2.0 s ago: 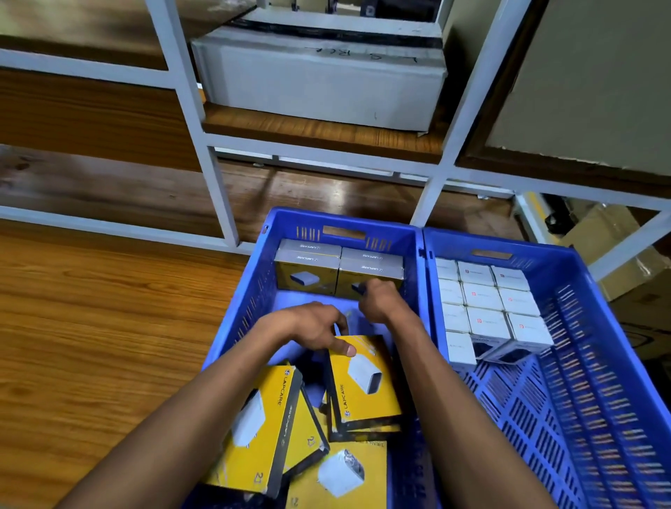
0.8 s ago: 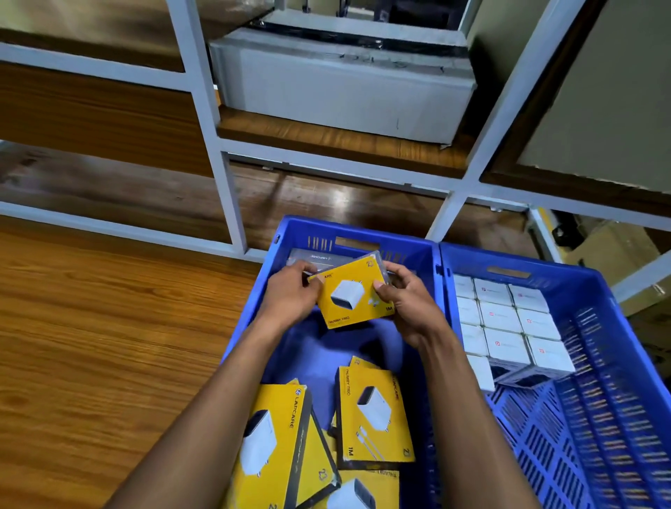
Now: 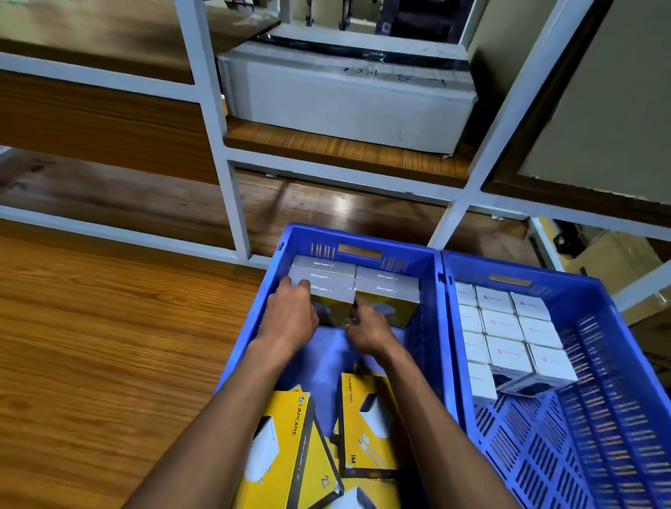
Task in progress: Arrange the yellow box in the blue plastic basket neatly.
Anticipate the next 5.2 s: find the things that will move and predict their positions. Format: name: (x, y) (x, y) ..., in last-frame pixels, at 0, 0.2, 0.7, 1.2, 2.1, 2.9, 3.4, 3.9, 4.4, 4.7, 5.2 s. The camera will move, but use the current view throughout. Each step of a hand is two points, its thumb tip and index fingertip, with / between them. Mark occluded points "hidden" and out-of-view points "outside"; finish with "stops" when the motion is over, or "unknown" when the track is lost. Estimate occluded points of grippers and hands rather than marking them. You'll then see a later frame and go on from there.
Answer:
yellow charger box: (327, 302) (316, 301) (321, 298) (311, 295) stops
yellow charger box: (370, 423) (370, 423) (370, 423) (370, 423) (349, 362) (368, 297) (376, 280) (370, 303) (371, 313) stops
left hand: (308, 302)/(304, 292) (319, 317)/(316, 310) (325, 336)/(324, 310) (332, 343)/(337, 337) (364, 300)/(354, 295) (334, 262)/(339, 293) (349, 300)/(351, 293) (358, 307)/(347, 287) (340, 321)/(339, 307) (351, 340)/(348, 335) (353, 347)/(357, 334)
right hand: (351, 325)/(349, 310) (352, 329)/(347, 313) (348, 331)/(353, 303) (369, 339)/(362, 331) (361, 332)/(351, 315) (396, 279)/(394, 272) (394, 282)/(402, 263) (380, 307)/(376, 277) (378, 321)/(377, 296) (387, 313)/(383, 296) (381, 317)/(380, 296)

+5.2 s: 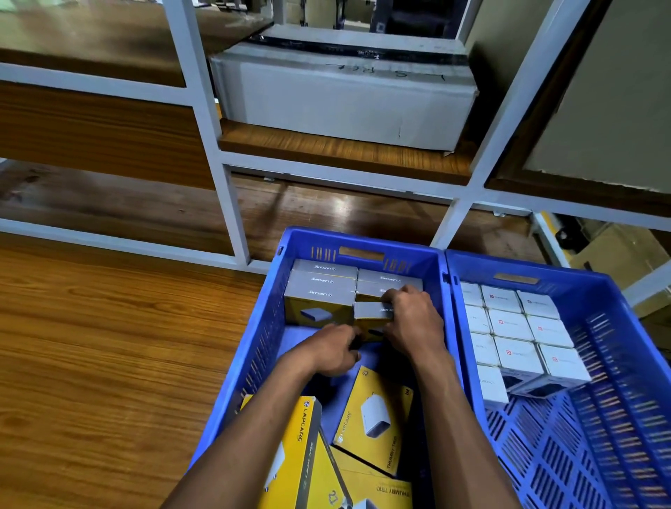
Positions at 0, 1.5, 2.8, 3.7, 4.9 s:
yellow charger box: (370, 419) (370, 419) (369, 422) (363, 333) (331, 324)
left hand: (358, 352)/(361, 338) (333, 323)/(343, 325) (346, 377)/(348, 378) (350, 290)/(351, 284) (328, 329)/(327, 303)
right hand: (385, 321)/(384, 299) (382, 316)/(383, 303) (373, 400)/(372, 367) (370, 301)/(373, 289) (363, 339)/(362, 324)

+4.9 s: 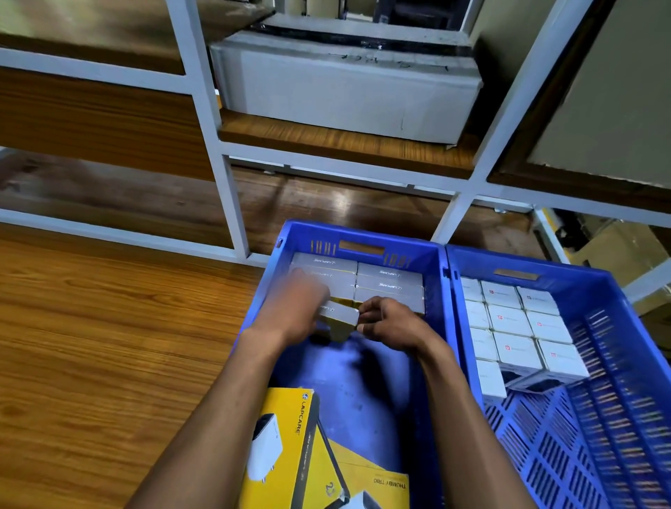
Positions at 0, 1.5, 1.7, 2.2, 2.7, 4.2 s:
yellow charger box: (330, 318) (331, 317) (331, 317) hidden hidden (291, 300)
yellow charger box: (277, 447) (273, 456) (274, 453) (340, 331) (349, 288) (379, 303)
left hand: (327, 323)/(327, 297) (327, 300)/(334, 313) (328, 300)/(336, 312) (326, 251)/(342, 277) (337, 281)/(337, 270) (347, 313)/(350, 298)
right hand: (363, 333)/(362, 319) (290, 388)/(307, 389) (296, 399)/(302, 391) (373, 295)/(361, 305) (395, 268)/(379, 273) (382, 304)/(378, 276)

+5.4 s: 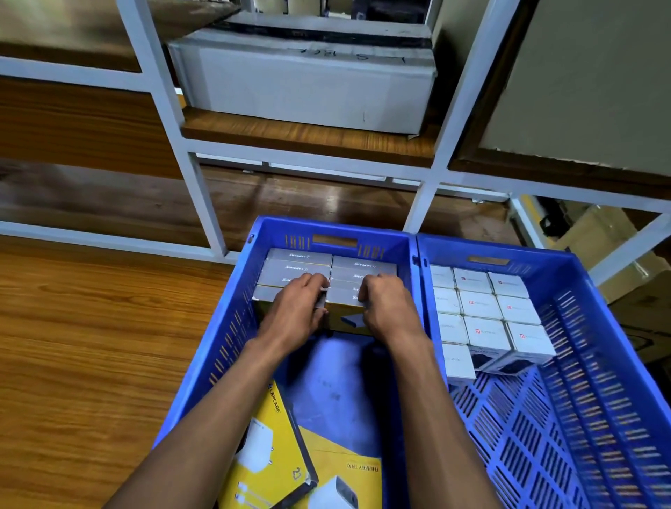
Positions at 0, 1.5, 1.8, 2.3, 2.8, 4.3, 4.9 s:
yellow charger box: (275, 302) (289, 307) stops
yellow charger box: (266, 451) (266, 451) (262, 459) (301, 366) (315, 294) (307, 320) (304, 326)
left hand: (321, 311)/(326, 289) (290, 330)/(298, 331) (290, 317)/(299, 323) (311, 272)/(310, 305) (308, 262)/(308, 274) (314, 316)/(308, 288) (303, 345)/(289, 340)
right hand: (373, 305)/(365, 296) (312, 363)/(338, 370) (247, 394)/(284, 394) (311, 325)/(310, 328) (343, 269)/(337, 276) (362, 318)/(350, 315) (322, 344)/(322, 344)

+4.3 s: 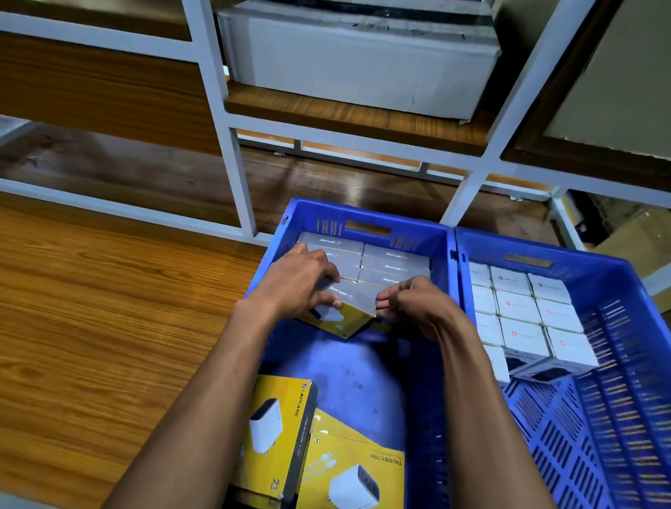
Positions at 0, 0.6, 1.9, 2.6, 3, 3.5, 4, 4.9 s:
yellow charger box: (338, 306) (334, 312) (325, 313) hidden hidden (319, 318) (319, 318) (293, 299)
yellow charger box: (274, 434) (274, 434) (272, 427) (360, 324) (363, 305) (388, 297) (384, 297) (377, 319)
left hand: (345, 303)/(340, 274) (331, 331)/(317, 325) (328, 271)/(333, 287) (357, 285)/(357, 270) (349, 278)/(358, 255) (364, 279)/(361, 260) (360, 296)/(363, 269) (361, 327)/(361, 300)
right hand: (393, 310)/(380, 306) (352, 332)/(351, 332) (287, 386)/(308, 379) (362, 246)/(363, 261) (407, 244)/(389, 245) (426, 248)/(402, 246) (414, 256)/(392, 256) (377, 314)/(391, 322)

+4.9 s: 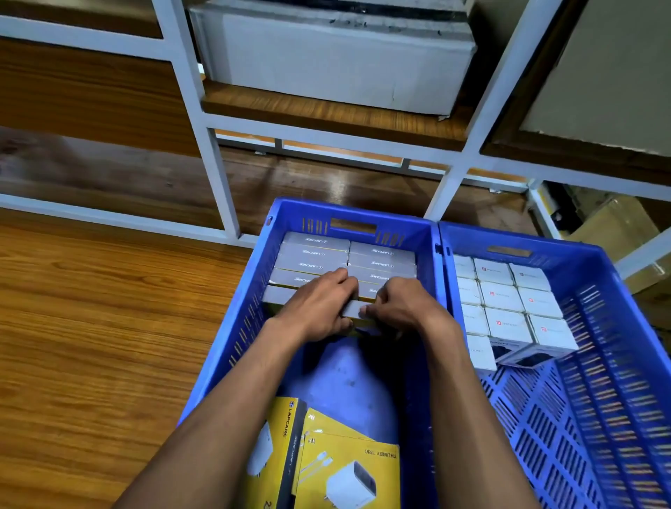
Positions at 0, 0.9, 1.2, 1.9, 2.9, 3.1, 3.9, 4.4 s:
yellow charger box: (269, 454) (269, 454) (269, 454) (277, 396) (347, 271) (345, 279) (320, 327) (308, 328)
left hand: (351, 324)/(350, 297) (299, 335)/(299, 338) (317, 316)/(323, 332) (318, 298)/(318, 311) (319, 248)/(321, 235) (315, 257)/(328, 233) (331, 323)/(323, 298) (308, 326)/(309, 305)
right hand: (366, 310)/(381, 318) (353, 366)/(366, 359) (294, 393)/(313, 376) (297, 365)/(315, 362) (377, 282)/(370, 254) (380, 282)/(372, 250) (351, 316)/(366, 320) (348, 332)/(348, 339)

